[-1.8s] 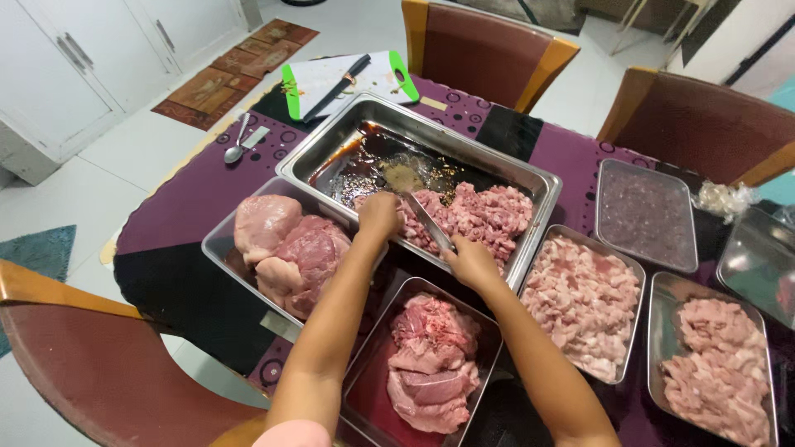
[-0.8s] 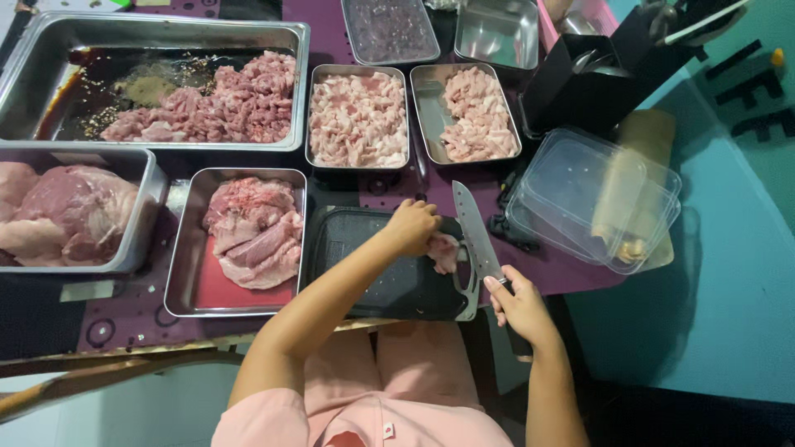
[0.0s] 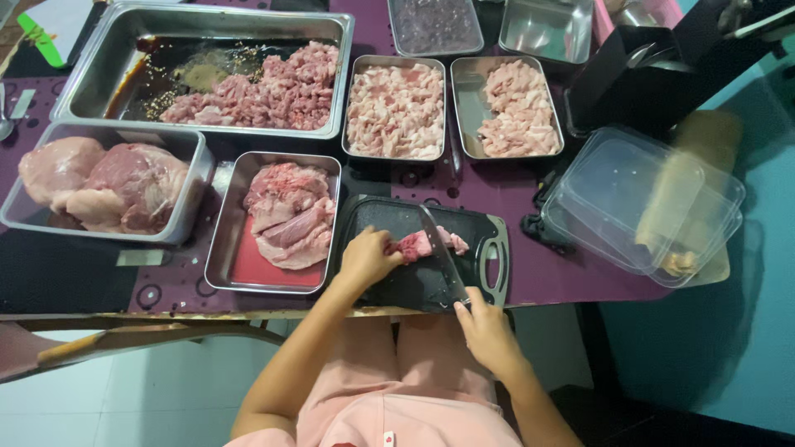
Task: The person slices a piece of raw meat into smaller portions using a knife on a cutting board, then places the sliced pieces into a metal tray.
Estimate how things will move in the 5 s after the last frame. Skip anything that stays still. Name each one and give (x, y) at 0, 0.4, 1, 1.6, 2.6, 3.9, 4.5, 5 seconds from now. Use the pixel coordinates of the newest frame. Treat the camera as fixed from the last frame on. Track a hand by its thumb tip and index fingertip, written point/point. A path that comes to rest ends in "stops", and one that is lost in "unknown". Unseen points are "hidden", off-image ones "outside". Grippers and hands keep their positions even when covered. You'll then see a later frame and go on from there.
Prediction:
kitchen knife with black handle: (451, 273) (439, 268) (429, 270) (435, 256) (437, 241) (429, 269) (446, 267) (431, 272)
small piece of raw meat: (420, 245) (424, 238) (415, 240) (389, 242) (393, 235) (396, 255) stops
left hand: (401, 254)/(388, 244) (410, 249)/(410, 237) (408, 249)/(400, 238) (391, 248)/(382, 236) (394, 252)/(388, 239) (390, 260)/(386, 248) (402, 273)/(406, 257) (403, 276)/(409, 258)
right hand: (459, 303)/(463, 296) (445, 303)/(456, 298) (436, 302)/(447, 294) (442, 279)/(452, 273) (443, 263)/(452, 245) (444, 296)/(447, 284) (457, 296)/(468, 291) (447, 301)/(456, 295)

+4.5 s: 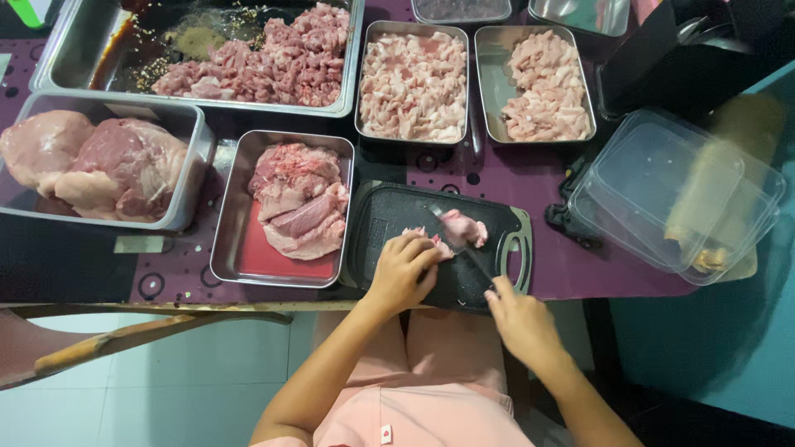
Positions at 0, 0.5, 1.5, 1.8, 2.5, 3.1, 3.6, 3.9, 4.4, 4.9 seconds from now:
kitchen knife with black handle: (476, 261) (459, 265) (460, 266) (451, 264) (454, 244) (443, 259) (444, 243) (450, 267) (446, 230) (437, 264)
small piece of raw meat: (429, 245) (424, 241) (427, 245) (420, 243) (422, 251) (420, 248) (419, 245) (420, 247) (416, 252) (415, 254)
left hand: (432, 268)/(437, 252) (430, 270)/(438, 252) (427, 263)/(428, 251) (424, 266)/(428, 251) (424, 266)/(422, 253) (422, 267)/(421, 249) (419, 266)/(415, 255) stops
right hand: (489, 293)/(499, 286) (476, 296)/(484, 289) (472, 300)/(484, 292) (466, 294)/(475, 287) (465, 266)/(473, 255) (456, 287)/(465, 279) (457, 264)/(464, 255) (463, 296)/(473, 290) (456, 254)/(462, 237) (452, 294)/(460, 286)

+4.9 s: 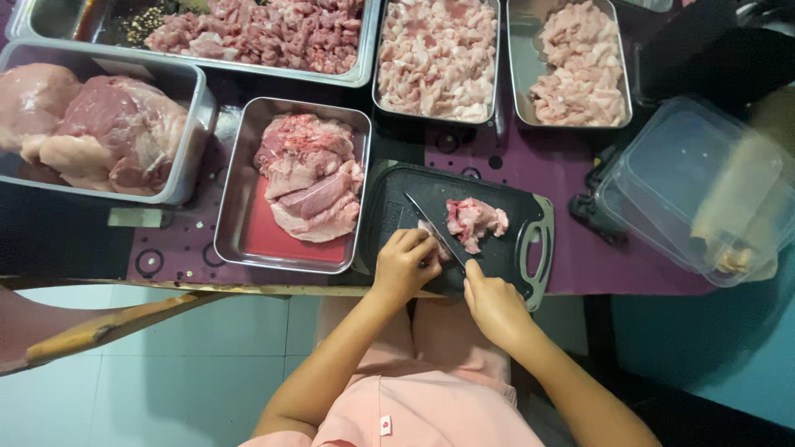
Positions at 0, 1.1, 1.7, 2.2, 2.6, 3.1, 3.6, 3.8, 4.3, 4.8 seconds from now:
kitchen knife with black handle: (451, 251) (470, 220) (504, 242) (504, 256) (464, 259) (437, 211) (501, 229) (513, 237) (518, 243) (518, 249)
small piece of raw meat: (432, 242) (415, 248) stops
thin pink meat strips: hidden hidden (448, 209) (454, 239) (440, 238) (445, 230) (450, 221) (433, 208) (439, 211) (445, 214)
left hand: (432, 258)/(434, 244) (417, 251)/(415, 245) (440, 211)/(446, 199) (458, 244)/(461, 232) (428, 233)/(431, 228) (434, 237)/(432, 231) (439, 234)/(449, 211) (429, 196)/(433, 194) (438, 219)/(433, 206) (453, 201)/(456, 206)
right hand: (465, 283)/(473, 275) (471, 246)/(476, 231) (507, 275)/(513, 266) (504, 291)/(512, 289) (475, 291)/(486, 288) (443, 238)/(452, 228) (502, 261)/(513, 254) (513, 269)/(524, 265) (515, 278)/(526, 276) (517, 282)/(526, 278)

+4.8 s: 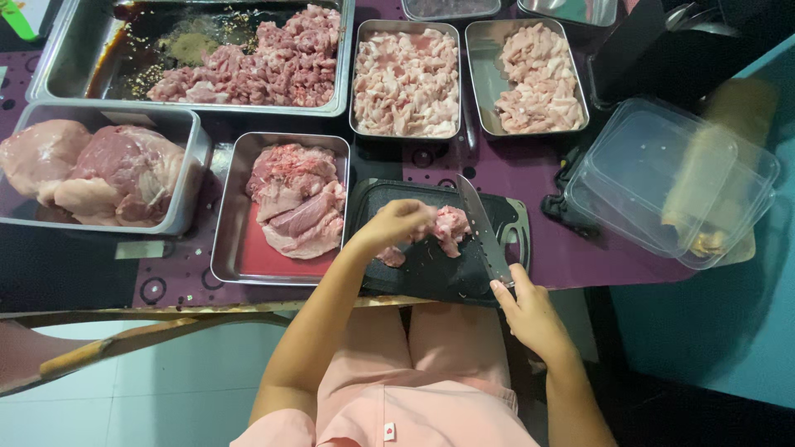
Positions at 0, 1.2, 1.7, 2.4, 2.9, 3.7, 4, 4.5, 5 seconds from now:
kitchen knife with black handle: (492, 252) (491, 253) (495, 252) (483, 260) (442, 258) (461, 254) (452, 280) (444, 277) (430, 266)
small piece of raw meat: (390, 256) (390, 256) (390, 256) (390, 256) (390, 256) (411, 255) (408, 250) stops
thin pink meat strips: (422, 226) (405, 222) (389, 212) (410, 229) (400, 211) stops
left hand: (429, 214)/(433, 219) (394, 207)/(409, 199) (444, 234)/(445, 226) (408, 222)/(408, 213) (379, 242)/(379, 232) (412, 260)/(413, 234) (406, 258)/(400, 247) (412, 265)/(408, 255) (408, 262)/(400, 259)
right hand: (493, 283)/(503, 280) (493, 284)/(505, 278) (497, 284)/(507, 280) (486, 289)/(497, 284) (451, 280)/(461, 272) (469, 282)/(476, 273) (468, 304)/(475, 296) (463, 303)/(472, 294) (453, 285)/(455, 276)

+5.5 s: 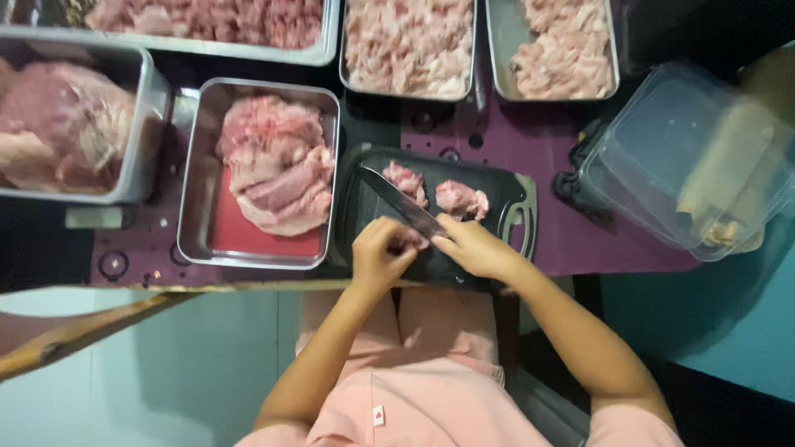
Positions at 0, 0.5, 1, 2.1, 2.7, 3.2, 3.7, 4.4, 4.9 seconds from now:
kitchen knife with black handle: (422, 219) (475, 237) (480, 243) (445, 256) (408, 212) (442, 248) (477, 262) (447, 257) (462, 260)
small piece of raw meat: (414, 238) (416, 236) (418, 235) (403, 230) (402, 226) (409, 229) (414, 229) (411, 224) (412, 233)
left hand: (411, 243)/(403, 237) (419, 240)/(414, 229) (423, 228)/(419, 225) (393, 229)/(390, 223) (404, 239)/(402, 233) (400, 234)/(399, 228) (400, 237)/(400, 231) (391, 229)/(390, 224) (401, 236)/(403, 224)
right hand: (433, 236)/(440, 230) (487, 267)/(496, 258) (494, 277)/(502, 267) (462, 283)/(467, 272) (415, 235)/(421, 217) (460, 275)/(469, 266) (500, 295)/(507, 286) (471, 287)/(477, 275) (481, 287)/(489, 280)

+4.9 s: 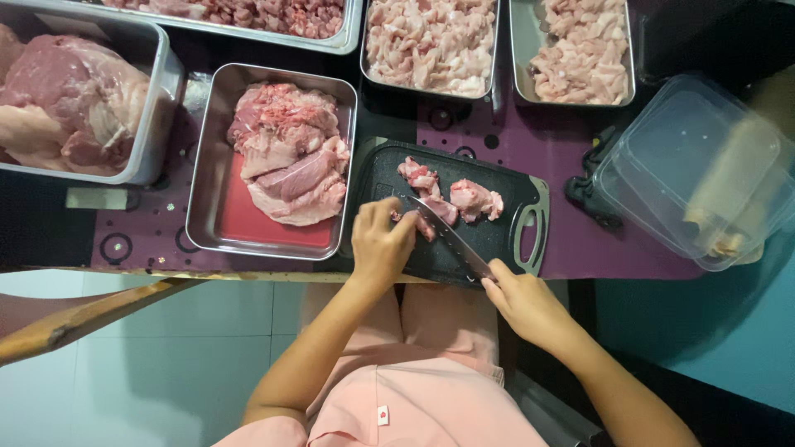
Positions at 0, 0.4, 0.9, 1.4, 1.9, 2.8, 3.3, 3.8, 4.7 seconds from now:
kitchen knife with black handle: (468, 256) (440, 229) (454, 248) (429, 216) (441, 232) (460, 215) (428, 214) (445, 216) (491, 197)
small piece of raw meat: (421, 226) (421, 222) (421, 223) (421, 224) (421, 225) (409, 223) (408, 213) (402, 224) (409, 202)
left hand: (410, 228)/(414, 216) (414, 231)/(416, 217) (416, 235)/(424, 221) (420, 235)/(423, 227) (418, 232)/(420, 221) (405, 241)/(403, 235) (419, 228)/(419, 224) (416, 236)/(398, 226) (437, 233)/(432, 200)
right hand: (486, 283)/(494, 277) (457, 259)/(466, 252) (466, 271)/(476, 270) (443, 247)/(453, 241) (454, 258)/(464, 248) (470, 244)/(480, 238) (441, 244)/(448, 233) (457, 245)/(467, 238) (494, 231)/(500, 220)

